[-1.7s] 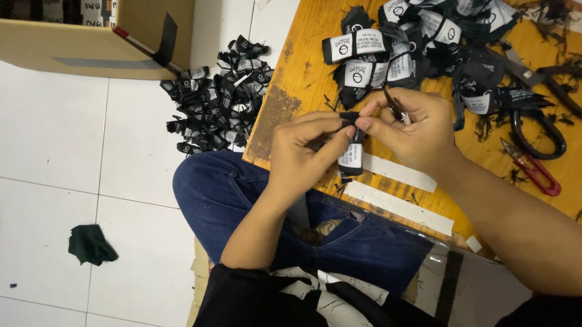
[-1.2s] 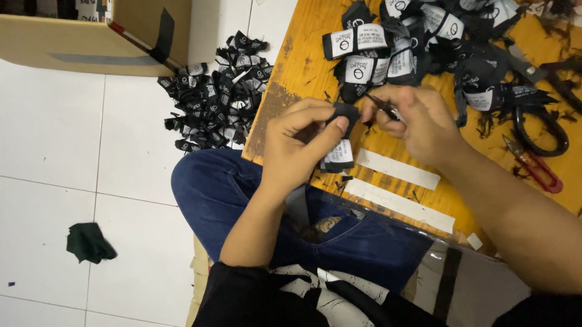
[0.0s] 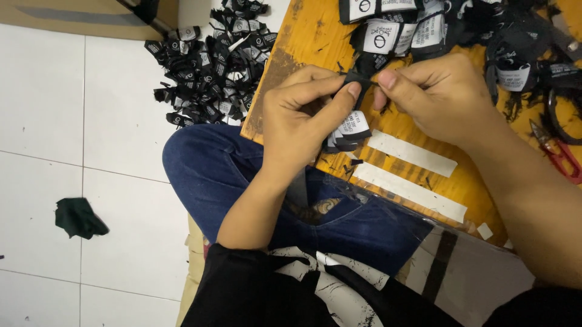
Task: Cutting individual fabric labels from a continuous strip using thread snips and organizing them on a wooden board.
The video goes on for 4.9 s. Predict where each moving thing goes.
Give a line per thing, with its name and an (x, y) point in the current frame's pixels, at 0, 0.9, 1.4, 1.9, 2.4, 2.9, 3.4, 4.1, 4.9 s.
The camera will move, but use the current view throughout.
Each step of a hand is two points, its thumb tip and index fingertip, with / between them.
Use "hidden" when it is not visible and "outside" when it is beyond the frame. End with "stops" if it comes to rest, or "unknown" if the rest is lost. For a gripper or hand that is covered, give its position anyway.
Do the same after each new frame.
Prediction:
left hand: (354, 96)/(355, 86) (354, 98)/(353, 88) (354, 97)/(354, 92) (354, 98)/(355, 91) (354, 97)/(357, 90) (354, 97)/(357, 92) (357, 100)/(357, 93) (362, 102)/(363, 95) (363, 102)/(365, 100)
right hand: (383, 79)/(379, 100) (383, 78)/(378, 103) (382, 78)/(378, 102) (381, 77)/(381, 105) (380, 76)/(382, 105) (381, 77)/(386, 110) (382, 78)/(384, 109) (377, 81)/(391, 114) (383, 84)/(390, 112)

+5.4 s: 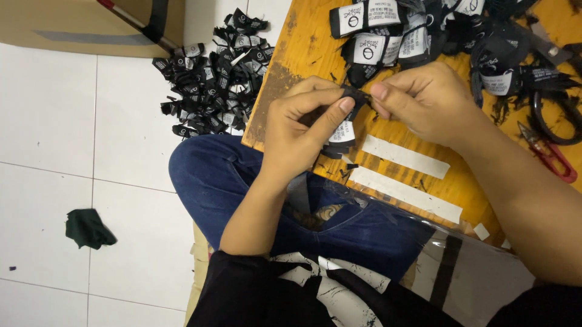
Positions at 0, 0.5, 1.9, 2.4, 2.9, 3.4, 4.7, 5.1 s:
bundle of black and white fabric labels: (343, 130) (342, 130) (349, 128) (352, 114) (361, 120) (354, 120) (360, 118) (360, 114)
dark thread snips with white grip: (366, 95) (366, 96) (394, 77) (403, 112) (404, 84) (403, 79) (412, 84) (407, 87)
left hand: (351, 107)/(353, 101) (352, 108)/(353, 99) (357, 108)/(358, 97) (347, 97)/(357, 80) (357, 111)/(342, 56) (350, 96)/(346, 68) (346, 93)/(361, 89) (369, 122)/(369, 101)
right hand: (374, 90)/(383, 121) (374, 93)/(384, 121) (412, 74)/(382, 94) (361, 131)/(364, 115) (365, 107)/(374, 81) (373, 90)/(374, 83) (365, 103)/(374, 90) (370, 104)/(376, 92)

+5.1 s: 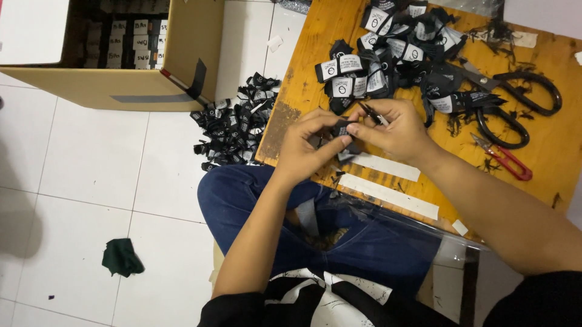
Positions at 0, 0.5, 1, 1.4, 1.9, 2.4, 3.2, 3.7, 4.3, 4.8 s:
bundle of black and white fabric labels: (342, 136) (341, 145) (330, 145) (328, 148) (329, 149) (330, 149) (334, 153) stops
dark thread snips with white grip: (374, 114) (370, 103) (346, 121) (343, 122) stops
left hand: (349, 141)/(347, 126) (343, 132)/(343, 132) (334, 128)/(334, 129) (330, 131)/(333, 132) (332, 132)/(334, 133) (332, 132)/(334, 133) (339, 137)/(341, 138) stops
right hand: (348, 129)/(352, 120) (375, 97)/(353, 115) (344, 114)/(365, 142) (347, 117)/(357, 140) stops

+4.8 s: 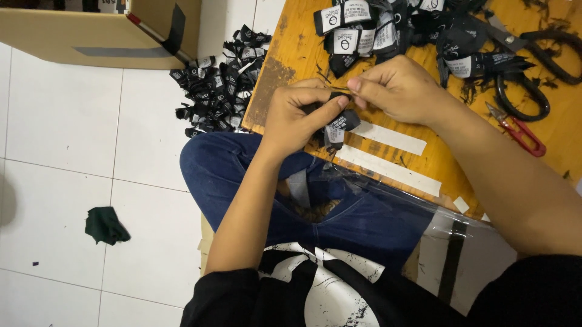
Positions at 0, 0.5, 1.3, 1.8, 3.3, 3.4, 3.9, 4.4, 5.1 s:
bundle of black and white fabric labels: (337, 123) (337, 120) (339, 102) (342, 114) (331, 110) stops
dark thread snips with white grip: (344, 89) (352, 87) (384, 96) (380, 73) (350, 85) stops
left hand: (345, 104)/(347, 103) (343, 101)/(344, 100) (337, 99)/(326, 49) (348, 105)/(348, 83) (327, 94)/(328, 89) stops
right hand: (349, 84)/(360, 111) (357, 72)/(361, 101) (354, 120)/(351, 109) (349, 97)/(351, 88) (356, 77)/(367, 109) stops

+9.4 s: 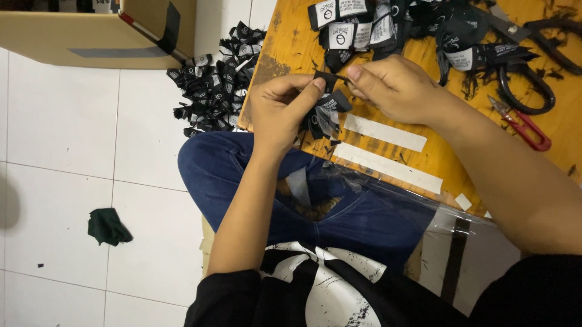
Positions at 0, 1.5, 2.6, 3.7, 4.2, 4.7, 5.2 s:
dark thread snips with white grip: (344, 78) (343, 75) (374, 67) (379, 64) (347, 74) (341, 78) (338, 77)
left hand: (318, 86)/(318, 82) (322, 88)/(322, 85) (336, 100)/(315, 44) (339, 102)/(339, 101) (325, 88)/(329, 84) stops
right hand: (352, 71)/(375, 105) (351, 70)/(374, 104) (347, 96)/(346, 73) (353, 88)/(354, 83) (352, 67)/(362, 102) (348, 71)/(364, 104) (345, 74)/(364, 105)

